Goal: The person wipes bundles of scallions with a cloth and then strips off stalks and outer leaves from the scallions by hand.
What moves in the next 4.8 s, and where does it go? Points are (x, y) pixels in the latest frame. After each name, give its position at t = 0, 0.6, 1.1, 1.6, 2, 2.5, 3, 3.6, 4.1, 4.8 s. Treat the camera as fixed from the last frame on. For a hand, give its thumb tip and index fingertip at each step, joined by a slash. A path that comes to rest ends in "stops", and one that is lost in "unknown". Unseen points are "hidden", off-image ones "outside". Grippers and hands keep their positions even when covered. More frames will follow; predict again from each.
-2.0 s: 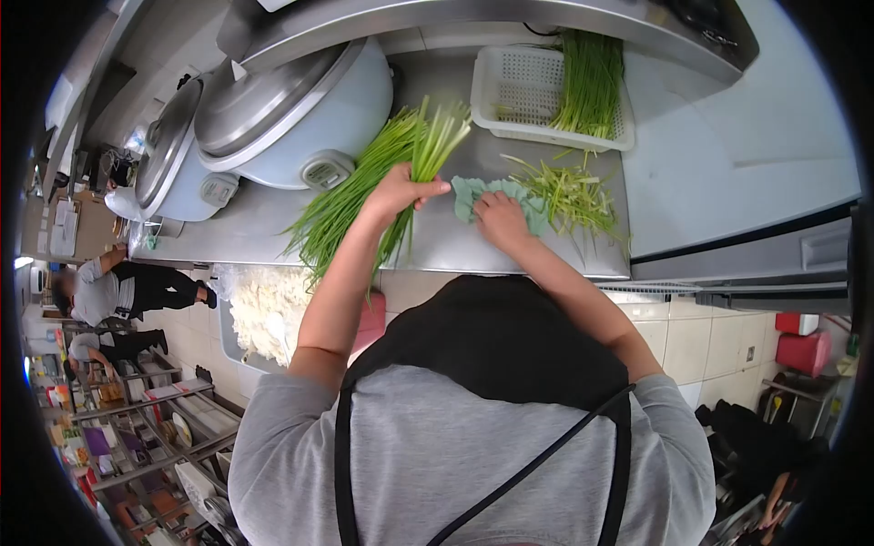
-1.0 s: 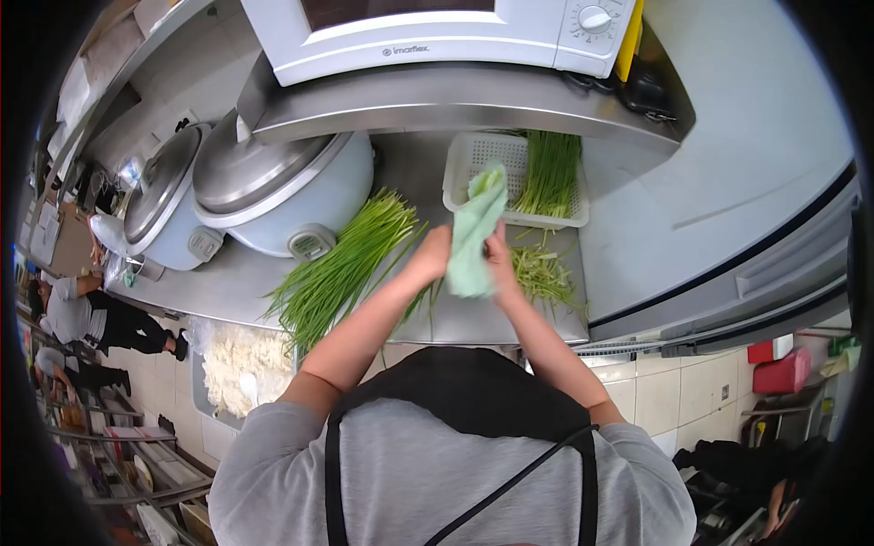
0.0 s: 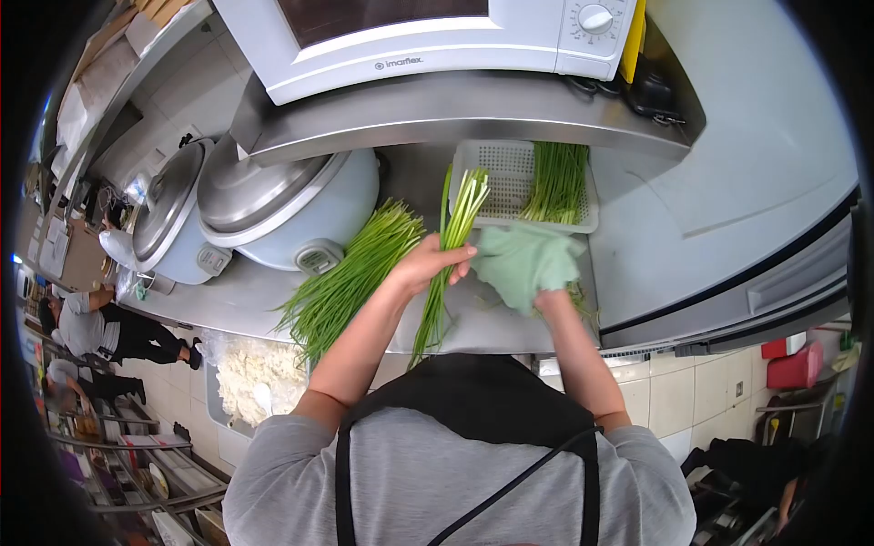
green cloth: (526, 263) (500, 242) (506, 266) (491, 261) (503, 248) (523, 257) (493, 263) (457, 284) (418, 340) (458, 300)
bundle of scallions: (448, 253) (447, 259) (449, 256) (449, 259) (453, 259) (435, 253) (483, 271) (436, 257) (273, 315) (162, 348)
left hand: (474, 252)/(471, 257) (469, 251)/(468, 261) (463, 245)/(469, 252) (467, 249)/(471, 250) (468, 260)/(464, 264) (451, 248)/(453, 258) (466, 269)/(448, 244) (431, 199)/(435, 220) (189, 261)/(201, 305) (115, 318)/(130, 348)
right hand: (545, 235)/(519, 231) (500, 222)/(496, 217) (511, 245)/(497, 239) (489, 245)/(484, 238) (506, 226)/(501, 218) (526, 249)/(518, 237) (477, 249)/(474, 244) (441, 277)/(436, 274) (394, 350)/(390, 347) (463, 307)/(465, 306)

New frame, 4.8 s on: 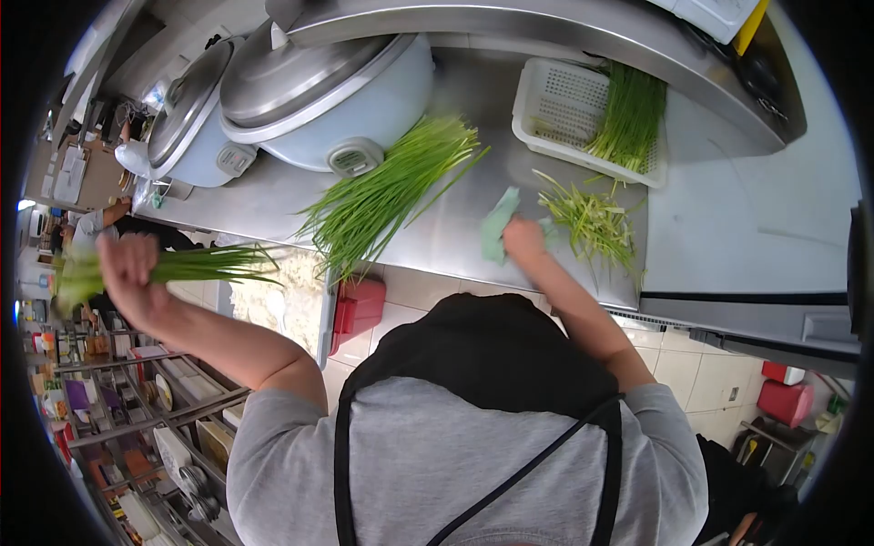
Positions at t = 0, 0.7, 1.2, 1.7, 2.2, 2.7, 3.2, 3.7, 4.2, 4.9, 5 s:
green cloth: (503, 225) (585, 200) (661, 207) (515, 214) (549, 168) (482, 253) (527, 230) stops
bundle of scallions: (157, 268) (471, 185) hidden hidden hidden hidden hidden hidden hidden hidden hidden
left hand: (103, 239)/(119, 272) (517, 158)/(511, 149) (513, 263)/(511, 252) (430, 178)/(443, 165) (436, 180)/(445, 170) (440, 178)/(445, 168) (480, 171)/(499, 152) (625, 125)/(616, 125) (579, 91)/(577, 90) (592, 105)/(588, 103) (582, 85)/(580, 85)
right hand: (509, 234)/(511, 233) (620, 178)/(594, 160) (698, 203)/(673, 173) (505, 222)/(502, 202) (542, 181)/(546, 169) (473, 265)/(463, 262) (562, 223)/(562, 191) (586, 258)/(588, 238) (603, 258)/(605, 241) (608, 138)/(600, 127) (614, 126)/(614, 112)

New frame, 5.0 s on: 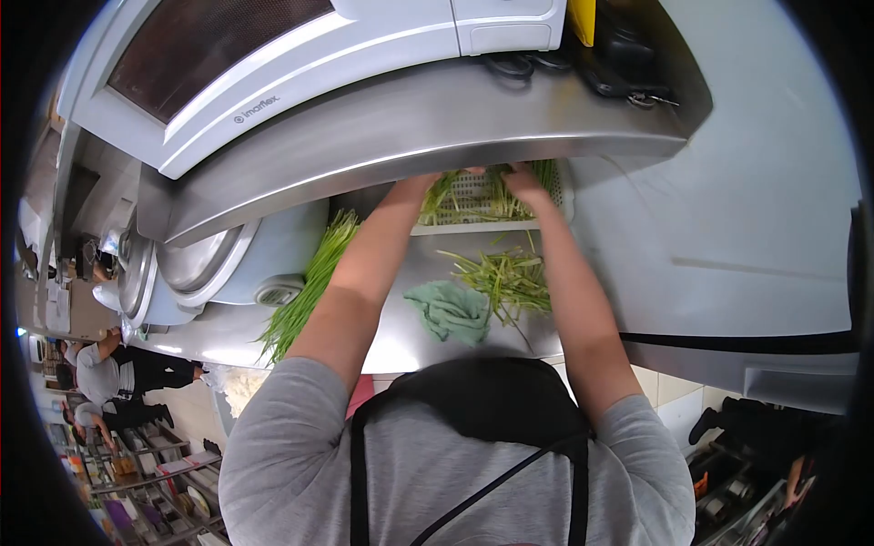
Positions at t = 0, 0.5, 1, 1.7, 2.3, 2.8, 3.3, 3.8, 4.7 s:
bundle of scallions: (440, 191) (460, 187) (433, 184) (412, 246) (410, 233) (377, 280) (317, 327) (307, 344) (304, 367)
left hand: (459, 145)/(460, 143) (432, 124)/(442, 117) (401, 165)/(404, 152) (312, 263)/(265, 229) (441, 238)/(428, 238) (418, 265)/(413, 262) (336, 314)/(331, 313) (325, 335)/(321, 335) (319, 371)/(318, 372)
right hand: (506, 173)/(504, 157) (476, 172)/(486, 151) (487, 213)/(486, 181) (508, 194)/(489, 186) (533, 181)/(522, 169) (444, 254)/(444, 254) (487, 261)/(493, 258) (409, 279)/(403, 273) (380, 180)/(389, 169)

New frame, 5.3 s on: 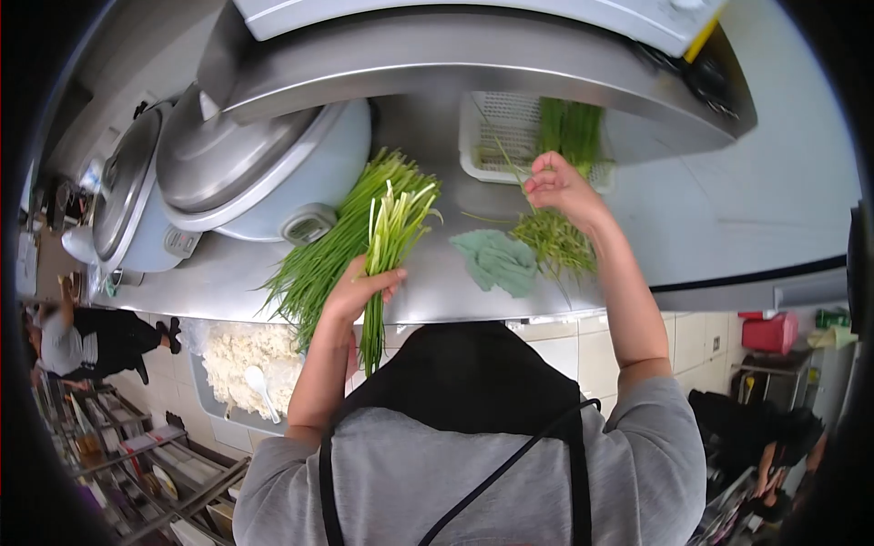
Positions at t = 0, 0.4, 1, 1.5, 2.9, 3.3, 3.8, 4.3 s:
bundle of scallions: (381, 266) (451, 261) (479, 253) (477, 253) (471, 253) (488, 257) (476, 254) (475, 253)
few thin scallion stalks: hidden hidden hidden hidden (599, 207) (550, 217) (538, 224) (541, 229)
left hand: (404, 273)/(399, 273) (476, 257)/(469, 252) (507, 242)/(502, 242) (505, 240)/(500, 238) (497, 243)/(494, 241) (518, 245)/(514, 247) (504, 247)/(499, 245) (503, 246)/(497, 245)
right hand: (534, 198)/(534, 172) (591, 240)/(581, 232) (552, 221)/(549, 221) (566, 225)/(566, 227) (617, 202)/(620, 197) (533, 227)/(532, 233) (551, 216)/(553, 224) (549, 236)/(548, 228)

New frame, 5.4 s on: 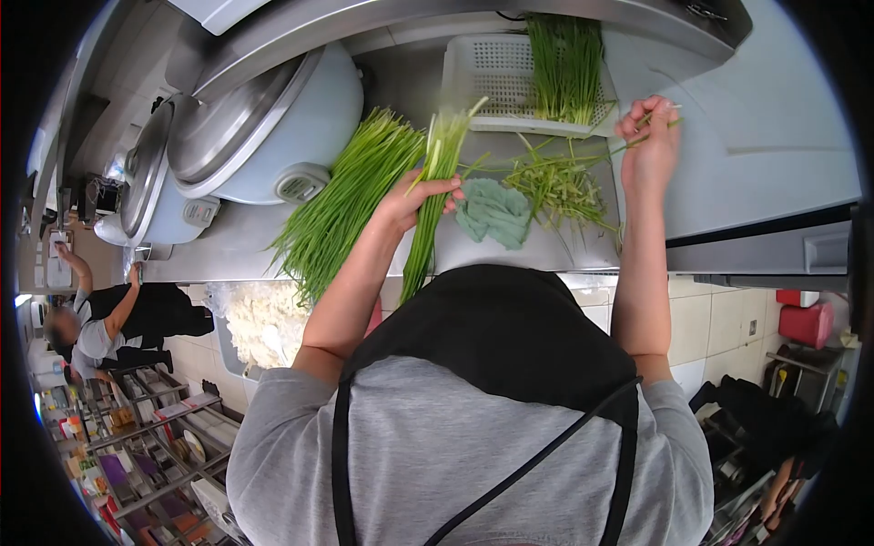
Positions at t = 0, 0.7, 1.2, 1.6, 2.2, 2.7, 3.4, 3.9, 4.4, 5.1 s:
bundle of scallions: (433, 191) (452, 193) (453, 192) (454, 194) (468, 198) (469, 206) (398, 195) (453, 196) (448, 190) (456, 188)
few thin scallion stalks: (631, 139) (528, 178) (527, 189) (558, 179) (542, 179) (559, 171) (539, 167) (552, 162) (530, 197) (527, 185)
left hand: (458, 181)/(458, 180) (482, 176)/(486, 173) (483, 178)/(489, 168) (480, 184)/(488, 166) (497, 187)/(504, 175) (499, 203)/(500, 200) (423, 177)/(424, 174) (484, 192)/(475, 182) (480, 185)/(473, 176) (487, 181)/(485, 180)
right hand: (662, 101)/(644, 106) (502, 157)/(499, 152) (496, 189)/(494, 187) (546, 174)/(551, 162) (514, 172)/(508, 158) (551, 131)/(539, 129) (559, 126)/(541, 123) (578, 123)/(563, 119) (525, 153)/(515, 159) (519, 144)/(508, 146)

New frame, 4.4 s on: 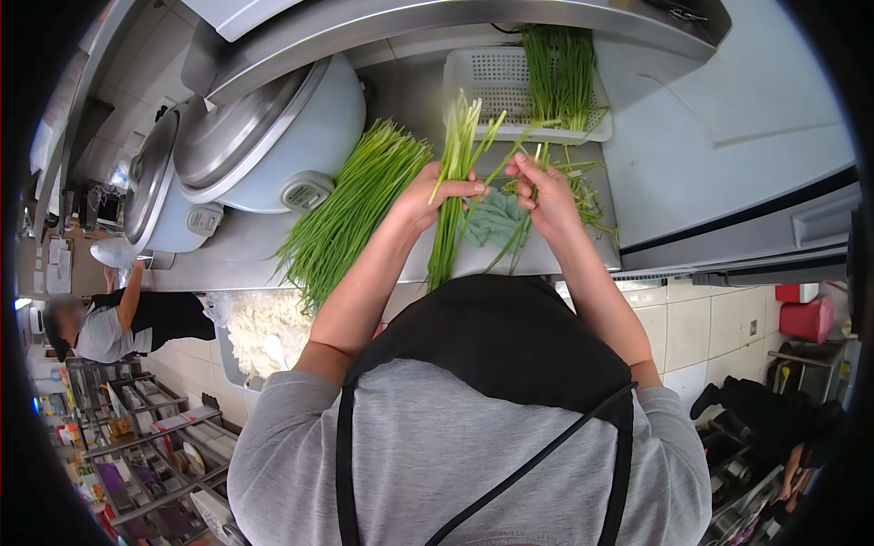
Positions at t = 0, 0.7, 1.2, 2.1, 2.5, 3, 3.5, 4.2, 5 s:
few thin scallion stalks: (530, 198) (527, 187) (543, 174) (543, 181) (545, 183) (552, 192) (537, 195) (531, 195) (559, 195)
left hand: (483, 187)/(475, 179) (489, 183)/(487, 183) (461, 168)/(463, 168) (479, 174)/(477, 180) (485, 180)/(483, 179) (479, 190)/(475, 189) (492, 182)/(491, 187) (485, 175)/(487, 179) (469, 179)/(470, 183)
right hand: (524, 156)/(515, 163) (518, 148)/(508, 150) (575, 127)/(558, 129) (539, 131)/(531, 142) (525, 146)/(524, 149) (532, 171)/(541, 168) (516, 162)/(511, 170) (509, 163)/(512, 164) (551, 151)/(553, 152)

